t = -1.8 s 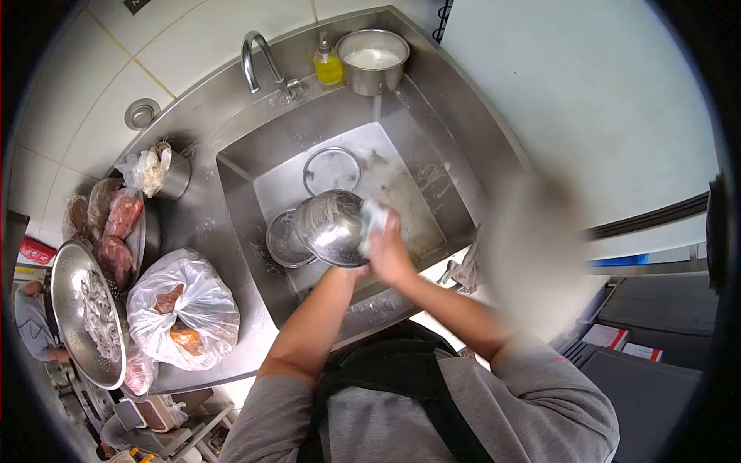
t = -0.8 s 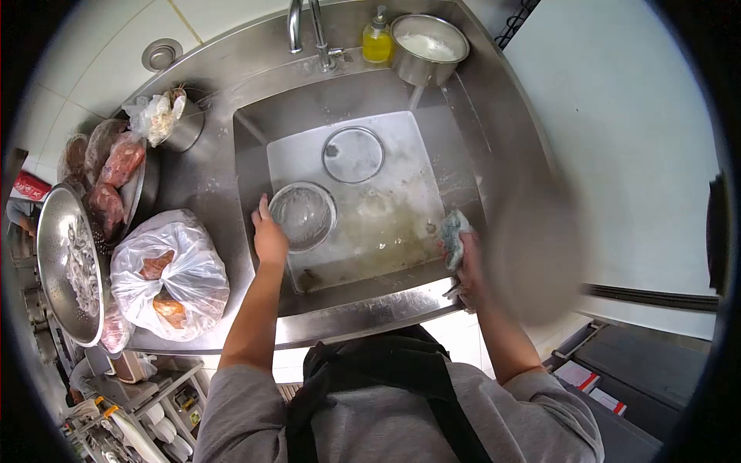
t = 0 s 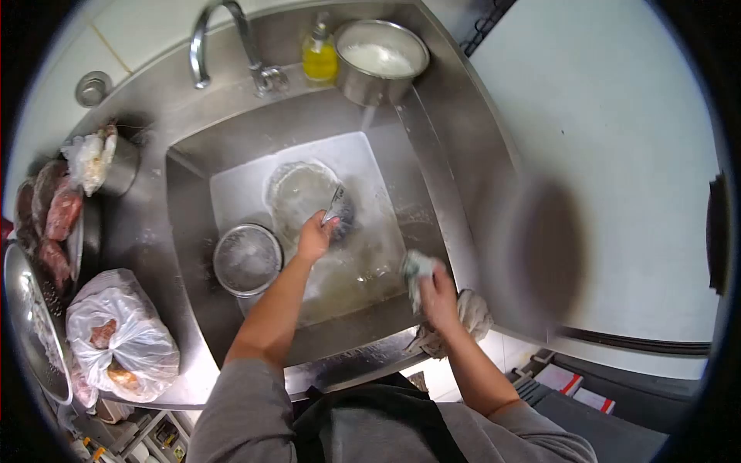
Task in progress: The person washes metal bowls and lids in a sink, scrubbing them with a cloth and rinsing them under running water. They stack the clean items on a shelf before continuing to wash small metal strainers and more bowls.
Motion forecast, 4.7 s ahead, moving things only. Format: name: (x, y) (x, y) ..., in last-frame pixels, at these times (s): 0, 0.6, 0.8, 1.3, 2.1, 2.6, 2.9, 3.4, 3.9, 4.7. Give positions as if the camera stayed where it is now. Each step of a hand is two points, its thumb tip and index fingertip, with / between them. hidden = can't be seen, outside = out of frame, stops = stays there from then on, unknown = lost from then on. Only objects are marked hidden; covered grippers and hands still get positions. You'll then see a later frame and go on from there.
large steel bowl: (339, 213) (311, 239) (312, 215) (313, 226) (314, 294) (328, 285) (255, 272) (197, 316) (243, 236) (228, 147)
soapy blue-green scrubbing cloth: (417, 275) (378, 54) (397, 67) (370, 255) (354, 319) (318, 267) (362, 193) (363, 124) (364, 60) (364, 60)
chrome faucet handle: (276, 79) (276, 79) (276, 79) (276, 79) (276, 79) (276, 79) (276, 79) (279, 76) (269, 76) (248, 79)
left hand: (333, 215)/(331, 220) (300, 255)/(305, 240) (295, 226)/(299, 210) (286, 243)/(299, 226) (284, 318)/(288, 286) (292, 317)/(274, 278) (247, 305)/(221, 274) (211, 356)/(175, 329) (221, 261)/(201, 222) (231, 178)/(212, 132)
right hand: (422, 270)/(420, 256) (377, 59)/(384, 49) (377, 79)/(384, 64) (368, 222)/(361, 211) (343, 326)/(329, 310) (322, 280)/(305, 265) (361, 202)/(346, 189) (267, 114)/(266, 73) (197, 124)/(206, 139) (243, 112)/(247, 113)

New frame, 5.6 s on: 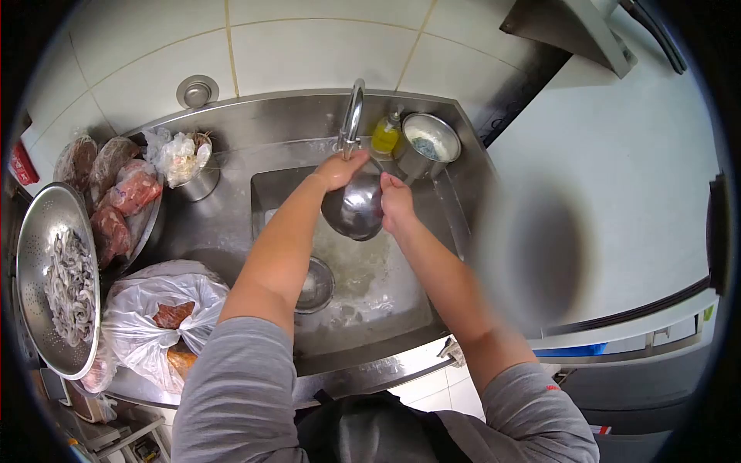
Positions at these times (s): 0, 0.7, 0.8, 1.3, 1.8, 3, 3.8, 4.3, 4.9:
large steel bowl: (354, 201) (330, 187) (324, 190) (334, 221) (337, 192) (321, 197) (230, 212) (222, 239) (222, 239)
steel bowl: (314, 285) (314, 285) (314, 285) (314, 285) (314, 285) (314, 285) (303, 284) (306, 278) (332, 195)
left hand: (367, 155)/(368, 155) (306, 203)/(300, 181) (304, 209)/(303, 197) (309, 211)/(301, 195) (310, 192)/(307, 179) (319, 219)/(326, 215) (226, 232)/(249, 201) (275, 287)/(285, 257) (261, 393)/(251, 374)
right hand: (381, 170)/(373, 172) (317, 171)/(315, 170) (319, 158)/(313, 160) (334, 183)/(334, 182) (359, 168)/(356, 151) (332, 163)/(326, 153) (320, 277)/(328, 263) (317, 257)/(313, 249) (340, 162)/(329, 142)

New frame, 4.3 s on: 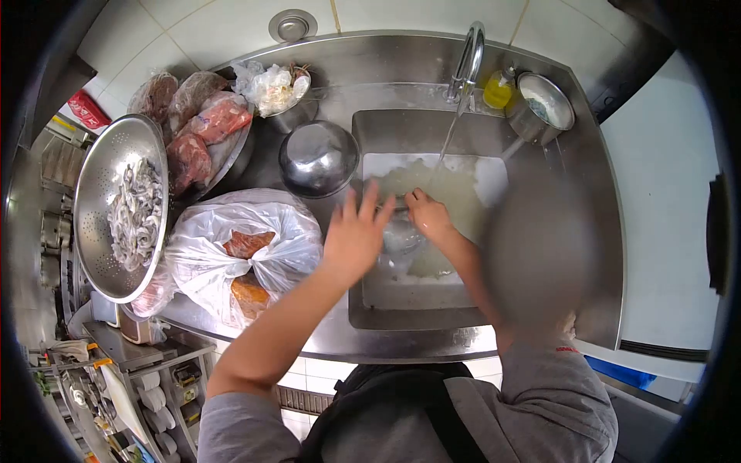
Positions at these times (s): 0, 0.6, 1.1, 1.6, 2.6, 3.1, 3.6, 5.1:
steel bowl: (399, 226) (439, 141) (416, 118) (437, 146) (305, 164) stops
steel bowl: hidden (394, 228) (394, 228) (394, 228) (394, 228) (408, 186) (431, 140) (288, 156)
left hand: (368, 228)/(385, 197) (325, 340)/(320, 318) (321, 340)/(315, 321) (319, 339)/(312, 325) stops
right hand: (416, 206)/(413, 196) (453, 108)/(441, 86) (458, 121)/(455, 114) (467, 126)/(468, 118) (413, 215)/(421, 199) (428, 167)/(427, 155) (445, 114)/(437, 104) (417, 214)/(423, 200)

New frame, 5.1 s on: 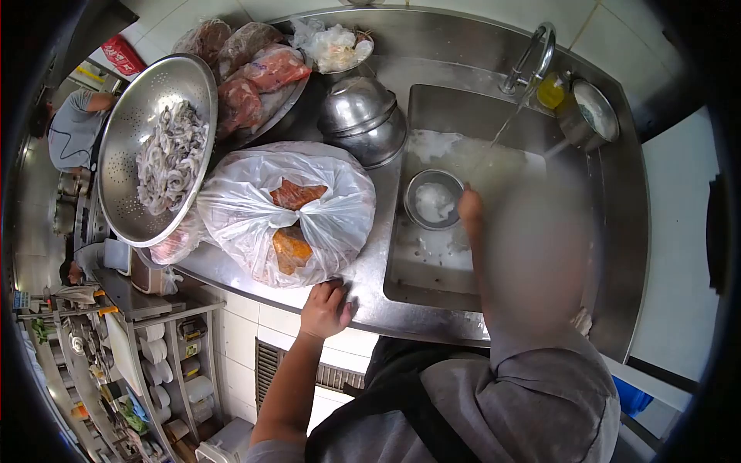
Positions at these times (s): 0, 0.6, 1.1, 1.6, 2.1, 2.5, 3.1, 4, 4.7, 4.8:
steel bowl: (435, 199) (473, 137) (506, 126) (505, 123) (365, 84) (336, 108) stops
small steel bowl: hidden (437, 202) (437, 202) (437, 202) (437, 202) (433, 200) (461, 147) (508, 104) (441, 98) (399, 70)
right hand: (458, 196)/(465, 183) (497, 126)/(505, 115) (533, 115)/(534, 105) (518, 105)/(500, 87) (382, 105)/(358, 99) (443, 175)/(454, 162) (480, 148)/(481, 135) (529, 118)/(516, 97) (477, 101)/(457, 75) (429, 89)/(402, 71)

